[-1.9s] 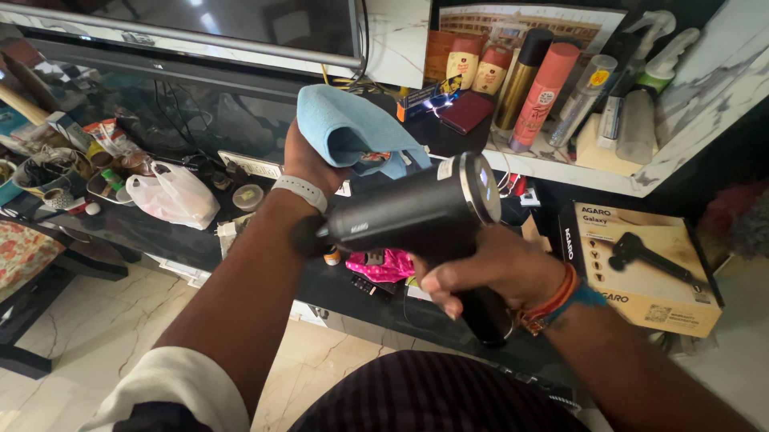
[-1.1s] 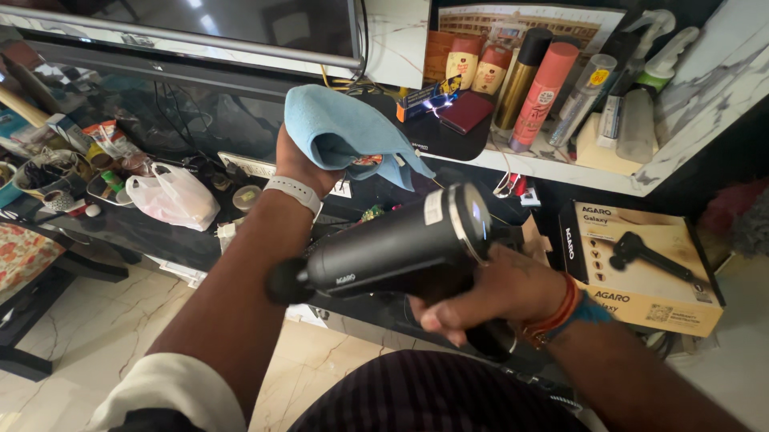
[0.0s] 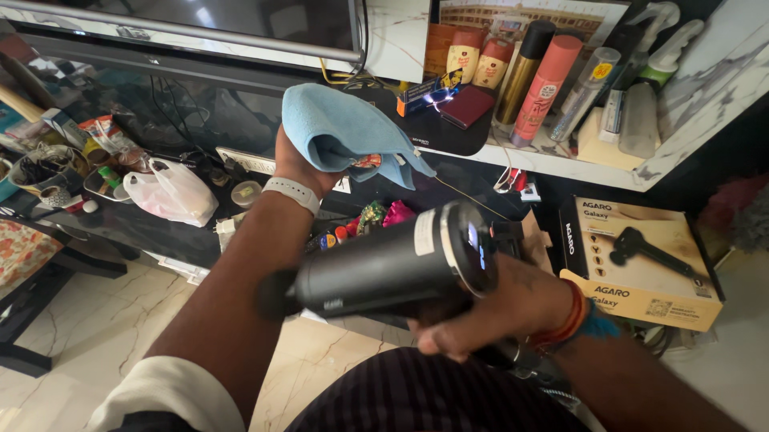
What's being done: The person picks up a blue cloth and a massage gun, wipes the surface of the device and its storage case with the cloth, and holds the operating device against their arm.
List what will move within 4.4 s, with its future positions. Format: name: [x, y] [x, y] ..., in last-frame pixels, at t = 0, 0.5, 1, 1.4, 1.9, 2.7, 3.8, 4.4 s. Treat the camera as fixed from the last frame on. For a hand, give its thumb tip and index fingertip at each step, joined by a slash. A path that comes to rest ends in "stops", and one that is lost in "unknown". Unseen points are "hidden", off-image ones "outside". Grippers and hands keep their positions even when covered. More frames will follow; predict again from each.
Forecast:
light blue cloth: [344, 128] [353, 138] [334, 192] [359, 239] [378, 247] [377, 247] [377, 249] [385, 245]
black massage gun: [390, 270] [411, 246] [445, 253] [460, 256] [483, 255] [484, 252] [478, 257] [476, 255]
left hand: [300, 102]/[340, 92] [309, 109]/[341, 101] [313, 158]/[305, 167] [359, 204]/[344, 197] [378, 213]/[365, 206] [379, 212]/[365, 203] [380, 215]/[366, 208] [385, 208]/[374, 194]
right hand: [436, 347]/[417, 321] [439, 314]/[424, 292] [424, 293]/[437, 270] [471, 236]/[456, 270] [486, 236]/[468, 272] [490, 234]/[467, 260] [481, 239]/[465, 266] [473, 246]/[463, 262]

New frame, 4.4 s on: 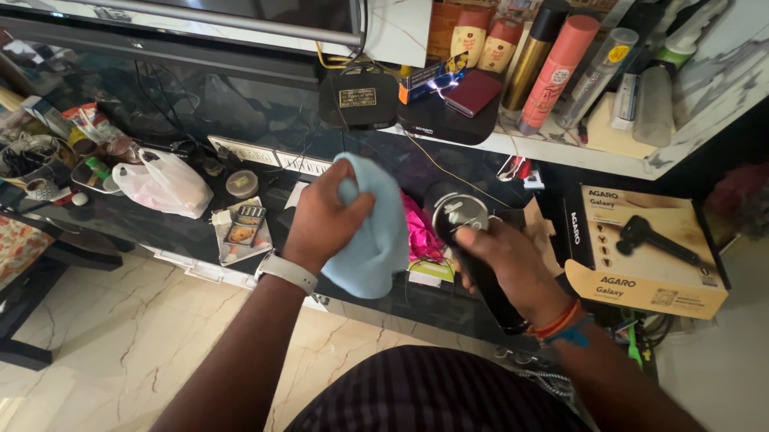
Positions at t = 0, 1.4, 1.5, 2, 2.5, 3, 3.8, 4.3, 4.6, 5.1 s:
light blue cloth: [373, 233] [448, 206] [449, 211] [448, 221] [444, 209] [418, 259] [428, 184] [456, 235] [460, 231] [468, 240]
black massage gun: [466, 238] [475, 246] [477, 250] [486, 249] [504, 229] [519, 241] [614, 217] [555, 254] [542, 281] [524, 321]
left hand: [370, 195]/[358, 181] [450, 234]/[451, 225] [456, 246]/[462, 236] [449, 246]/[452, 231] [469, 234]/[459, 217] [431, 202]/[450, 183] [382, 177]/[401, 161] [427, 184]/[470, 183] [423, 176]/[477, 185] [478, 205]/[487, 207]
right hand: [462, 229]/[454, 245] [454, 274]/[458, 271] [456, 271]/[456, 274] [465, 280]/[475, 276] [494, 258]/[480, 261] [529, 305]/[494, 286] [629, 270]/[585, 251] [544, 299]/[522, 281] [513, 329]/[519, 295] [576, 318]/[553, 289]

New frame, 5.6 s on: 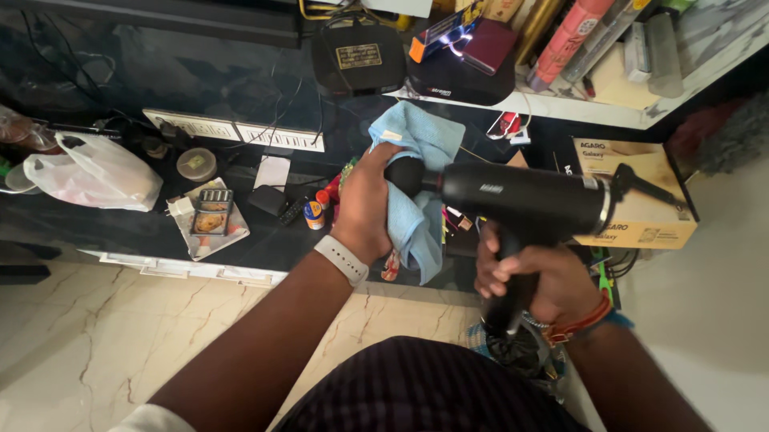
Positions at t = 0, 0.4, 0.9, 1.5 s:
light blue cloth: [416, 180] [415, 206] [391, 175] [408, 189]
black massage gun: [523, 206] [524, 203] [621, 185] [580, 171]
left hand: [394, 144]/[410, 143] [394, 162]/[423, 164] [368, 142]/[388, 139] [406, 170]/[393, 171]
right hand: [511, 263]/[494, 248] [535, 248]/[510, 244] [622, 225]/[602, 220] [583, 200]/[566, 198]

